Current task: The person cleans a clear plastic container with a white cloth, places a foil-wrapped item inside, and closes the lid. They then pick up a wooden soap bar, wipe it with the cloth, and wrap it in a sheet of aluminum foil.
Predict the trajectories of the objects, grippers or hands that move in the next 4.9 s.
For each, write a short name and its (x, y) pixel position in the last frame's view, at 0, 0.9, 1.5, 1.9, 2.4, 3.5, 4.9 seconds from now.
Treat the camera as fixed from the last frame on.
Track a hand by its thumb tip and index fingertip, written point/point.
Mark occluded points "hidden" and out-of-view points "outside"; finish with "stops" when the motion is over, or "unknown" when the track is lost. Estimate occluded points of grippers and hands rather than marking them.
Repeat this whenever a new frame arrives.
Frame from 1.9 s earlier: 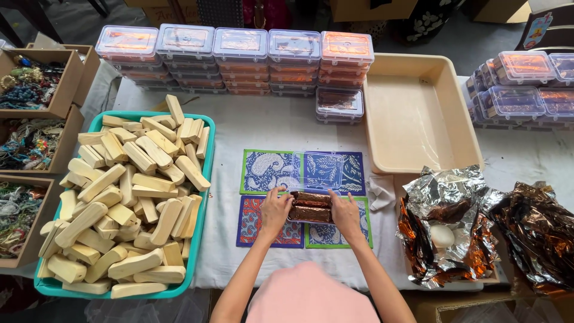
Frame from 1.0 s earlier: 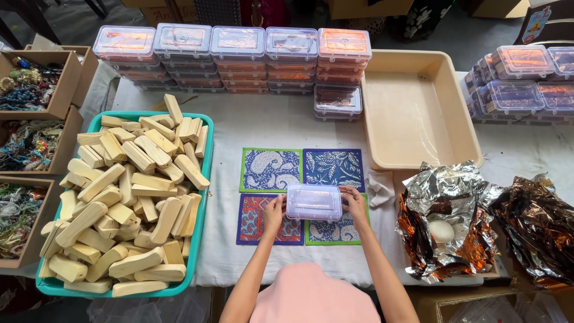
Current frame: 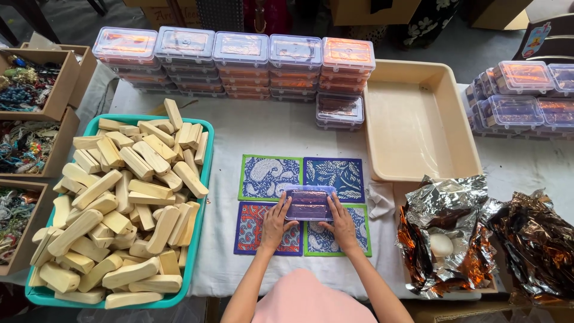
white cloth: (381, 200) (381, 200) (381, 200) (381, 200) (381, 200) (372, 195) (320, 213)
left hand: (300, 224)/(290, 197) (299, 223)/(289, 196) (299, 223)/(289, 196) (299, 222)/(289, 196) (298, 223)/(289, 197) (298, 229)/(284, 197) (306, 207)/(306, 202)
right hand: (318, 224)/(329, 195) (319, 221)/(328, 195) (318, 220)/(327, 196) (319, 220)/(325, 197) (320, 221)/(326, 198) (366, 208)/(374, 200) (344, 206)/(336, 202)

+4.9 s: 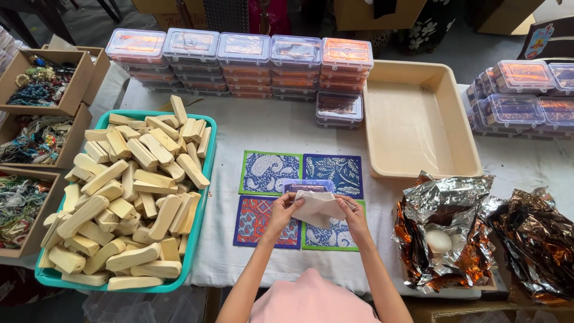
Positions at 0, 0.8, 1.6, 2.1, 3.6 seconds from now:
white cloth: (317, 207) (320, 203) (316, 203) (313, 206) (302, 192)
left hand: (303, 200)/(303, 196) (320, 214)/(317, 196) (312, 201)/(307, 193) (310, 203)/(305, 186) (301, 201)/(286, 183)
right hand: (340, 200)/(333, 196) (330, 196)/(330, 190) (326, 202)/(327, 204) (317, 210)/(316, 202) (306, 196)/(301, 182)

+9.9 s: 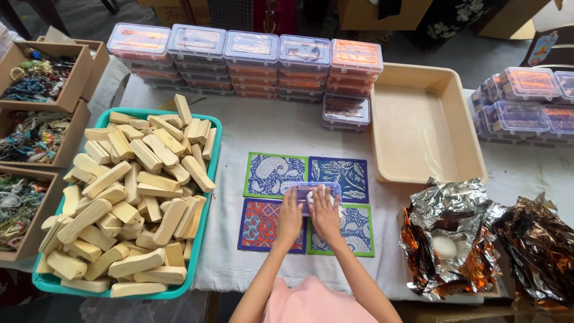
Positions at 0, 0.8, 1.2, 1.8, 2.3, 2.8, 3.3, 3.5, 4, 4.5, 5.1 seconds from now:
white cloth: (319, 199) (308, 201) (319, 187) (327, 193) (302, 194) (335, 191) (337, 202) (337, 209) (312, 203) (297, 189) (322, 211)
left hand: (302, 206)/(296, 189) (293, 208)/(288, 193) (293, 208)/(290, 197) (291, 207)/(290, 196) (292, 208)/(291, 196) (290, 207)/(288, 198) (288, 207)/(287, 199) stops
right hand: (311, 205)/(317, 187) (301, 206)/(305, 188) (306, 188)/(317, 172) (316, 196)/(325, 179) (294, 202)/(299, 185) (328, 196)/(338, 181) (334, 204)/(345, 191) (335, 212)/(344, 200) (308, 212)/(311, 194) (292, 197)/(294, 179) (323, 219)/(322, 203)

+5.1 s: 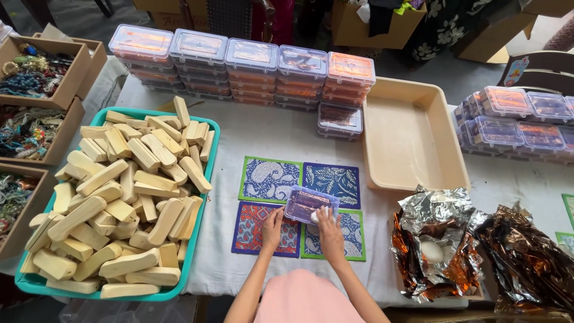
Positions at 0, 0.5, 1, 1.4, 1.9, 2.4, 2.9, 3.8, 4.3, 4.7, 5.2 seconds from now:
clear plastic container with hinged lid: (311, 206) (313, 207) (314, 207) (315, 208) (320, 210) (320, 203) (345, 135) (344, 108) stops
white cloth: (318, 216) (290, 232) (241, 208) stops
left hand: (283, 211)/(283, 206) (298, 244)/(293, 237) (254, 223)/(239, 211) (301, 218)/(285, 205) (298, 214)/(287, 212) (288, 206)/(288, 203) (298, 218)/(292, 203) (295, 217)/(292, 203) (296, 215)/(293, 201) (295, 215)/(293, 203) (298, 237)/(292, 213)
right hand: (320, 223)/(319, 207) (298, 232)/(292, 225) (327, 230)/(328, 220) (322, 240)/(328, 220) (322, 234)/(323, 218) (321, 220)/(322, 205) (340, 154)/(344, 142) (345, 119)/(342, 115) (340, 127)/(344, 113) (299, 201)/(305, 184) (302, 240)/(306, 222)

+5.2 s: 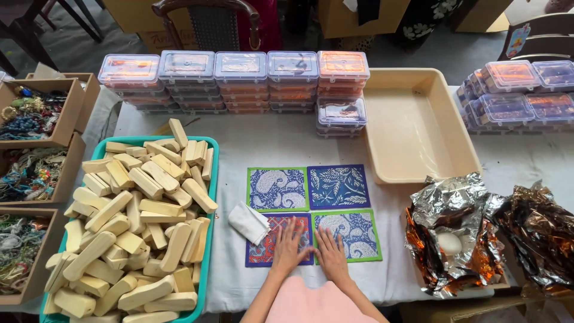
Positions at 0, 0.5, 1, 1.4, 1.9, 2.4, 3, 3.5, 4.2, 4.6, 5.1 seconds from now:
white cloth: (248, 223) (248, 223) (248, 223) (248, 223) (247, 220) (317, 230) (330, 225) (326, 232) (330, 232) (316, 230) (299, 226)
left hand: (309, 245)/(301, 222) (302, 269)/(300, 247) (303, 257)/(301, 244) (320, 251)/(316, 238) (276, 234)/(261, 222) (318, 253)/(316, 243) (252, 266)/(252, 257) (256, 253)/(257, 245) (295, 260)/(296, 251) (289, 245)/(281, 233) (308, 237)/(305, 222)
right hand: (314, 248)/(316, 229) (316, 255)/(319, 235) (392, 261)/(391, 253) (502, 274)/(496, 272) (325, 280)/(319, 272) (328, 235)/(316, 238) (335, 224)/(336, 217) (321, 231)/(337, 220) (337, 227)/(352, 207) (320, 235)/(328, 207) (327, 224)/(324, 213)

